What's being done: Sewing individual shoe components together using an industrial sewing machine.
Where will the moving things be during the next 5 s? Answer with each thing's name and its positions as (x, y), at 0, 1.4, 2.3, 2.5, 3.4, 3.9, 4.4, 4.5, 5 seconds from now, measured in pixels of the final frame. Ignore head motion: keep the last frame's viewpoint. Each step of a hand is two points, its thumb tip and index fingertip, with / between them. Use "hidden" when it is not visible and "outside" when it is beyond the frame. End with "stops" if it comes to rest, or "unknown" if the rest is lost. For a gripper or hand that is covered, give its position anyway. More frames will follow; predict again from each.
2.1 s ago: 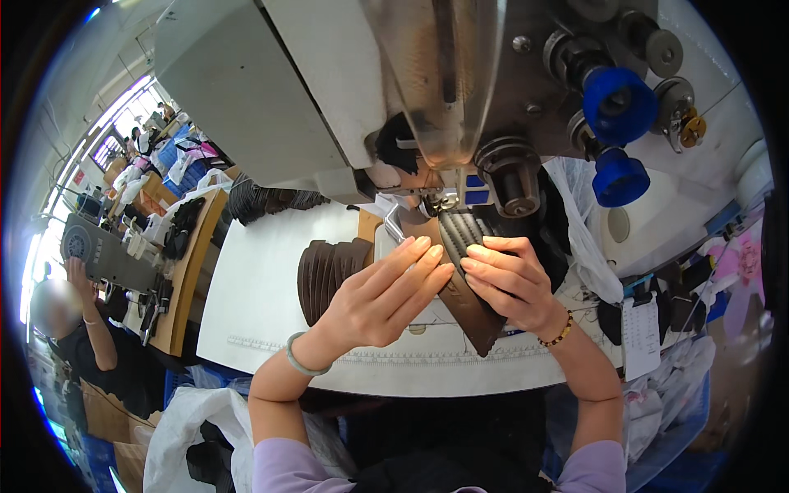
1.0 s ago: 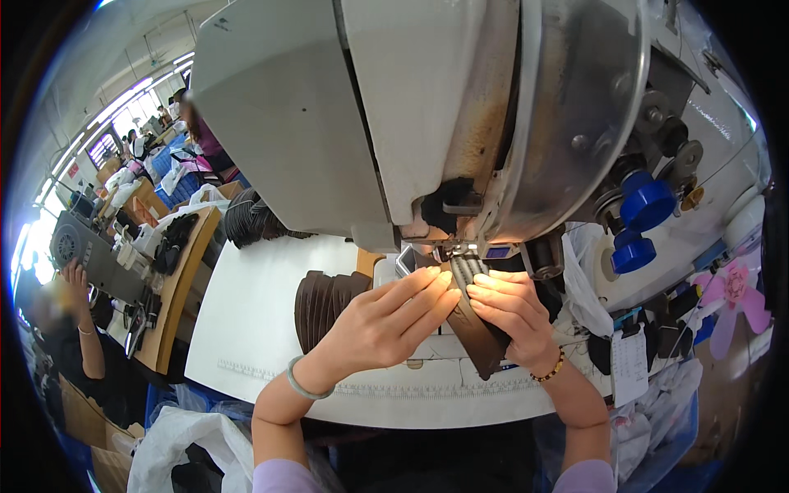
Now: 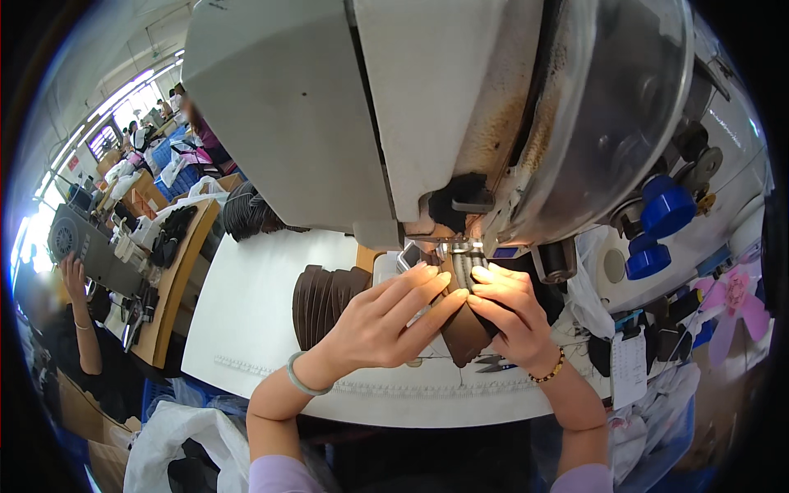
black ribbed shoe panel with brown trim: (466, 293) (461, 284) (458, 277) (461, 274) (462, 276) (464, 275) (479, 277) (479, 279) (477, 271)
left hand: (427, 309)/(452, 288) (424, 314)/(455, 290) (416, 305)/(444, 279) (428, 304)/(444, 276) (434, 305)/(447, 300) (435, 305)/(448, 298) (443, 311)/(452, 305) (446, 312)/(454, 306) (428, 292)/(445, 286)
right hand: (478, 313)/(469, 297) (477, 304)/(469, 295) (474, 294)/(468, 282) (472, 294)/(467, 283) (473, 293)/(471, 286) (471, 293)/(473, 281) (484, 301)/(494, 253) (487, 300)/(499, 258) (479, 298)/(495, 268)

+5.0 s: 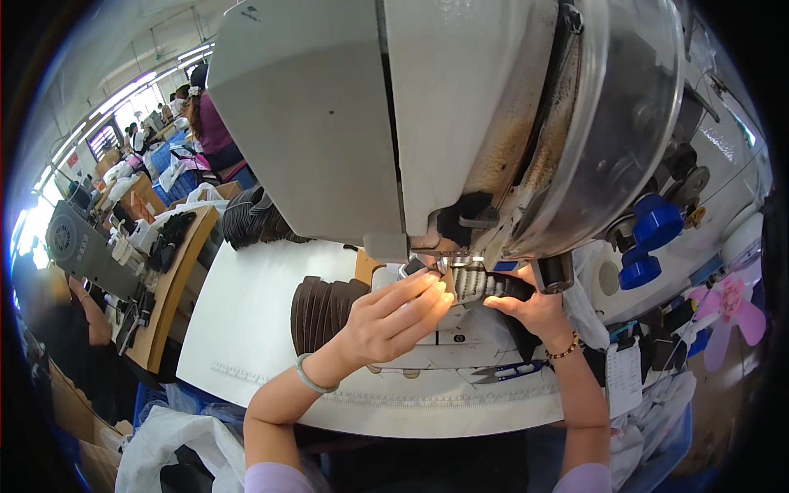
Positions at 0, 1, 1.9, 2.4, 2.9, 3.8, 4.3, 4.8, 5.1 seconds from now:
black ribbed shoe panel with brown trim: (477, 283) (468, 264) (538, 295) (575, 312) (465, 376) (236, 346) stops
black ribbed shoe panel: hidden hidden hidden hidden hidden (550, 300) (556, 350) (477, 387) (471, 336)
brown leather strip: hidden hidden hidden hidden hidden hidden (343, 283) (409, 407) (432, 372)
left hand: (428, 304)/(445, 298) (433, 292)/(434, 282) (422, 288)/(427, 273) (400, 317)/(386, 285) (437, 389)/(434, 360) (289, 305)/(283, 298) (346, 292)/(331, 295) (399, 352)/(424, 369) (423, 361)/(427, 372)
right hand: (478, 310)/(493, 281) (486, 281)/(498, 256) (505, 270)/(515, 253) (546, 304)/(545, 286) (460, 382)/(454, 363) (550, 316)/(560, 296) (579, 354)/(588, 321) (507, 381)/(504, 355) (540, 311)/(534, 295)

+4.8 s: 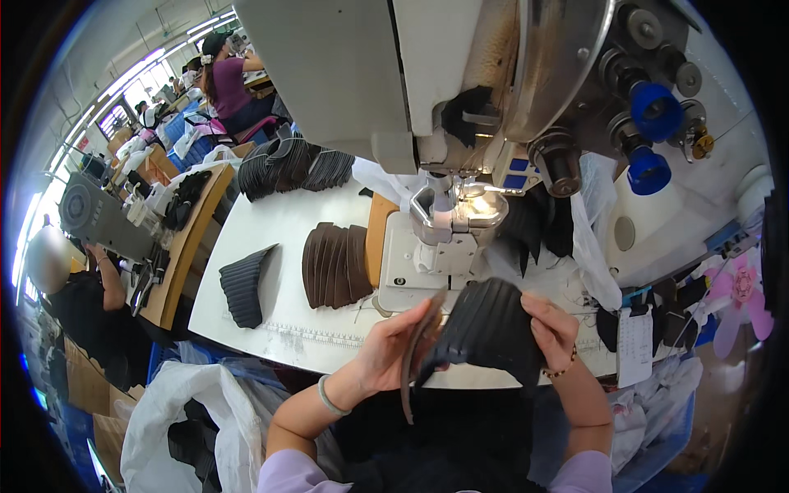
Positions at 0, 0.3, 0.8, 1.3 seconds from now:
black ribbed shoe panel: (487, 333) (482, 275) (493, 270) (558, 240)
brown leather strip: (417, 351) (440, 311) (456, 305) (414, 256)
left hand: (409, 292)/(434, 310) (432, 298)/(436, 312) (444, 303)/(455, 306) (412, 234)/(422, 205)
right hand: (518, 330)/(515, 300) (552, 260)/(546, 240) (489, 287)/(479, 253) (543, 238)/(542, 207)

